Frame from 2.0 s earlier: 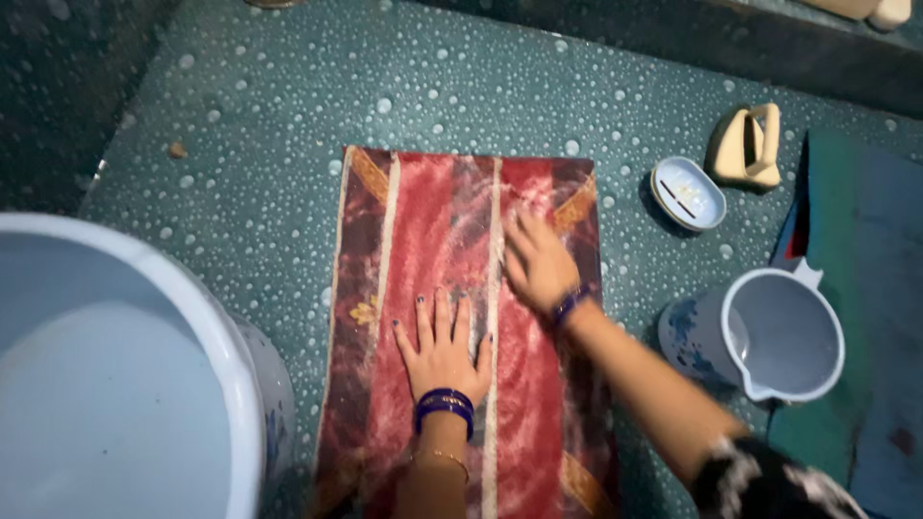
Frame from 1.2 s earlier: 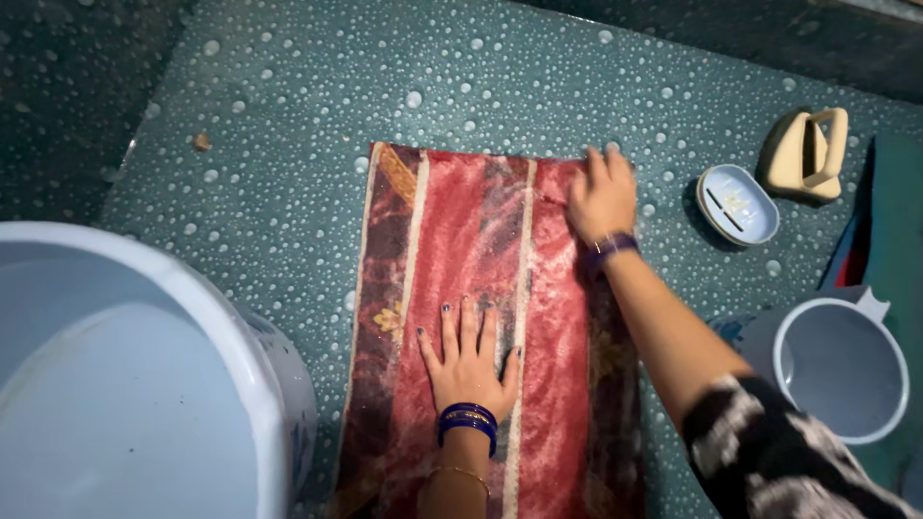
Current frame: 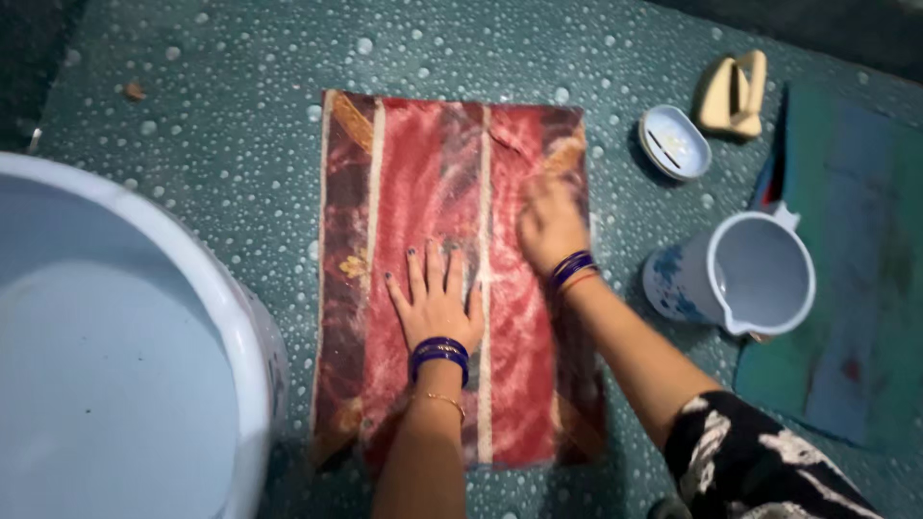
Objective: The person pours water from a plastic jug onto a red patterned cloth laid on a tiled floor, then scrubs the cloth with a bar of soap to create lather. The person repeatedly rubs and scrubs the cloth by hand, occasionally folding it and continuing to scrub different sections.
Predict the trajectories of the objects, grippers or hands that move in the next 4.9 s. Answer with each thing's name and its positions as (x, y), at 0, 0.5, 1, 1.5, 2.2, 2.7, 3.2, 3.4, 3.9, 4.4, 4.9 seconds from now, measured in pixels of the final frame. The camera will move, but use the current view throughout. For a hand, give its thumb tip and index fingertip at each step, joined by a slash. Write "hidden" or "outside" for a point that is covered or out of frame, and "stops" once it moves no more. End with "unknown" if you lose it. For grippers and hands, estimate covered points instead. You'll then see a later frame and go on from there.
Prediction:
left hand: (476, 289)/(453, 250) (468, 300)/(447, 258) (423, 361)/(408, 315) (411, 361)/(393, 319) (411, 364)/(370, 314) (420, 367)/(367, 312) (420, 372)/(364, 313) (419, 369)/(362, 314) (419, 369)/(359, 317) (420, 378)/(348, 318) (426, 375)/(331, 326)
right hand: (527, 215)/(528, 196) (553, 320)/(545, 286) (551, 354)/(543, 318) (527, 358)/(517, 325) (454, 227)/(459, 195) (425, 153)/(426, 118) (339, 142)/(328, 93) (304, 234)/(267, 208) (360, 186)/(335, 156) (357, 268)/(334, 244) (459, 371)/(467, 306)

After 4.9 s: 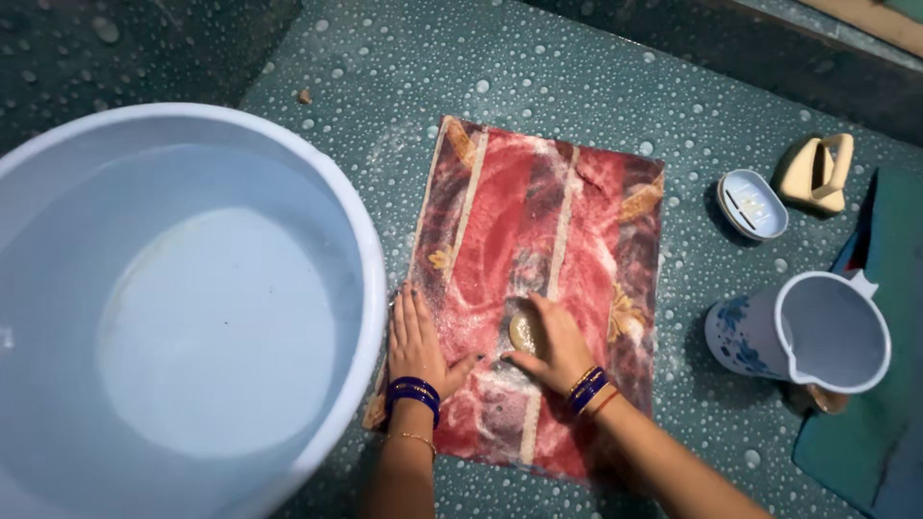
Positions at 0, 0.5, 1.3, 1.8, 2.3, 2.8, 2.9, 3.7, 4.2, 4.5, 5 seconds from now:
yellow soap bar: (524, 333) (527, 327) (606, 255) (755, 210) (750, 203) stops
left hand: (481, 352)/(411, 289) (477, 348)/(411, 291) (474, 348)/(411, 290) (475, 343)/(419, 287) (465, 333)/(431, 285) stops
right hand: (512, 353)/(530, 295) (526, 353)/(543, 307) (619, 246)/(608, 245) (726, 186)/(726, 187) (526, 356)/(537, 308) (540, 324)/(555, 277) (549, 300)/(561, 258) (587, 241)/(609, 211) (532, 247)/(554, 210) (486, 363)/(491, 316) (474, 340)/(475, 298)

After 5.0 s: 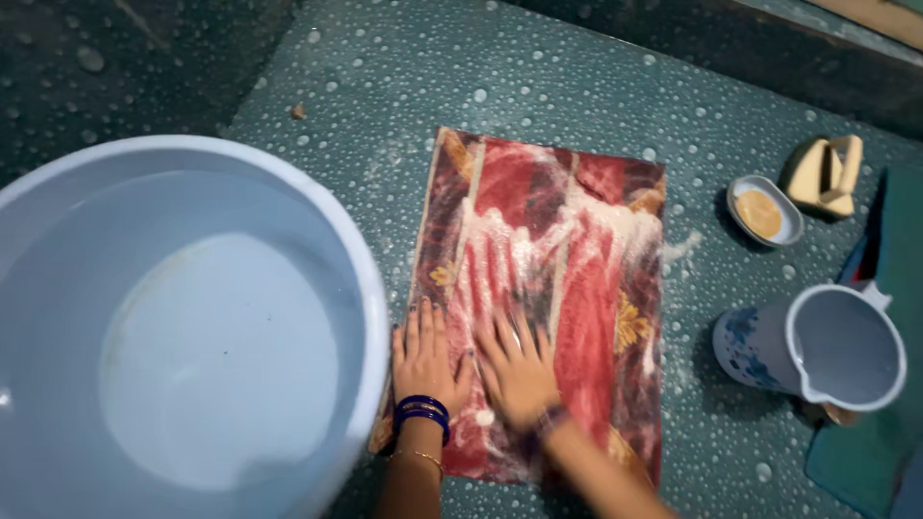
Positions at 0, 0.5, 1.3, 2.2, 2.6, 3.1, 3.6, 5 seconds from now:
left hand: (468, 352)/(434, 307) (470, 366)/(432, 311) (493, 373)/(419, 312) (494, 374)/(420, 317) (496, 376)/(419, 314) (468, 355)/(455, 312) (505, 284)/(503, 241) (552, 307)/(549, 270)
right hand: (482, 365)/(481, 322) (461, 340)/(448, 298) (429, 215)/(412, 179) (430, 285)/(403, 257) (441, 265)/(437, 223) (490, 274)/(492, 237) (514, 287)/(519, 247) (575, 304)/(601, 267)

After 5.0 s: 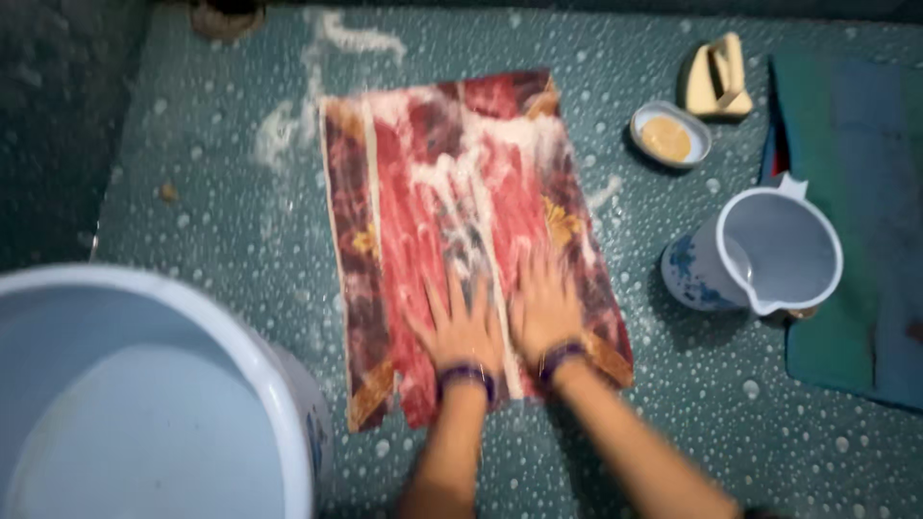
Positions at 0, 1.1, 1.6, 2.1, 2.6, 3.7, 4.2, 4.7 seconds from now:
left hand: (494, 308)/(479, 273) (525, 341)/(513, 302) (525, 337)/(511, 299) (523, 337)/(510, 298) (524, 335)/(509, 296) (533, 364)/(480, 297) (538, 365)/(482, 301) (530, 367)/(479, 293)
right hand: (515, 297)/(527, 253) (546, 267)/(556, 232) (569, 275)/(582, 238) (537, 253)/(548, 215) (519, 243)/(524, 204) (528, 326)/(514, 285) (533, 317)/(521, 277) (518, 314)/(514, 275)

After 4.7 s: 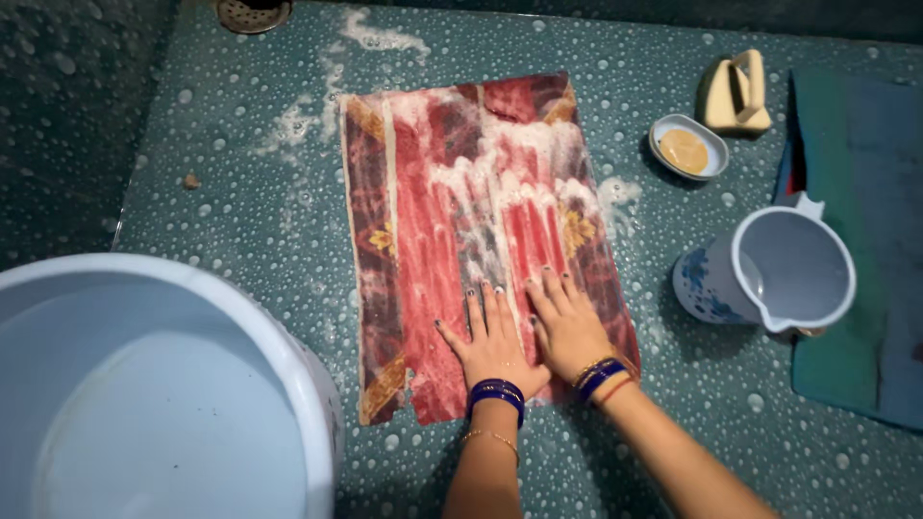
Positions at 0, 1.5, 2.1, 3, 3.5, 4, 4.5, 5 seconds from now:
red patterned cloth: (479, 242) (479, 242) (494, 276) (515, 311) (493, 253) (487, 227) (485, 230) (488, 258)
left hand: (545, 368)/(495, 290) (506, 241)/(488, 208) (455, 263)/(382, 267) (480, 321)/(459, 278) (481, 208)/(461, 165) (456, 184)/(421, 163) (452, 184)/(423, 165) (440, 210)/(400, 190)
right hand: (534, 313)/(531, 273) (515, 244)/(519, 203) (536, 242)/(583, 217) (542, 296)/(559, 248) (473, 173)/(475, 136) (501, 120)/(510, 98) (503, 125)/(533, 90) (519, 116)/(547, 122)

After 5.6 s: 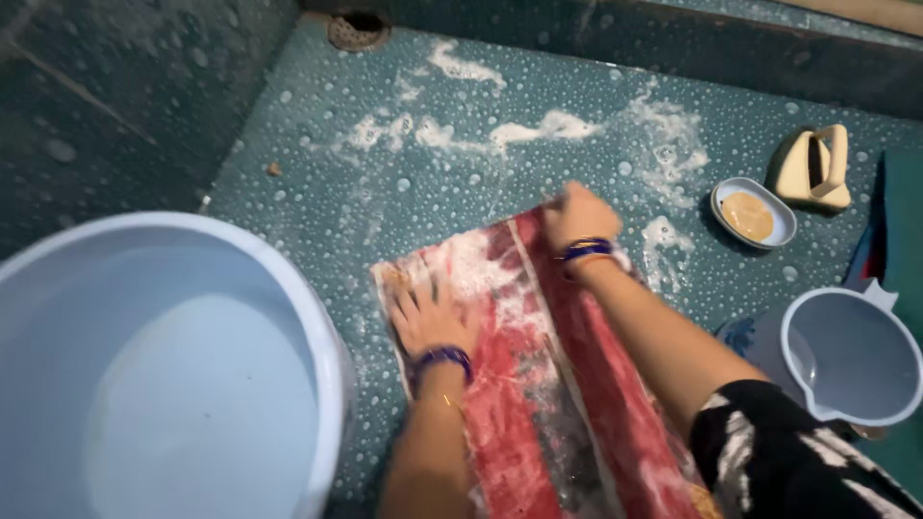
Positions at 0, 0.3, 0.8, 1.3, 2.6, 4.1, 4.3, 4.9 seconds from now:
red patterned cloth: (541, 382) (525, 374) (542, 361) (517, 365) (513, 362) (533, 337) (538, 342) (529, 344)
left hand: (474, 301)/(436, 262) (470, 272)/(458, 235) (504, 307)/(436, 248) (500, 310)/(437, 244) (481, 311)/(432, 242) (497, 303)/(426, 229) (499, 301)/(428, 228) (467, 277)/(433, 242)
right hand: (549, 205)/(564, 205) (503, 232)/(504, 218) (539, 192)/(540, 197) (502, 217)/(504, 222) (501, 219)/(503, 217) (524, 212)/(530, 214) (538, 235)/(537, 222) (491, 238)/(493, 196)

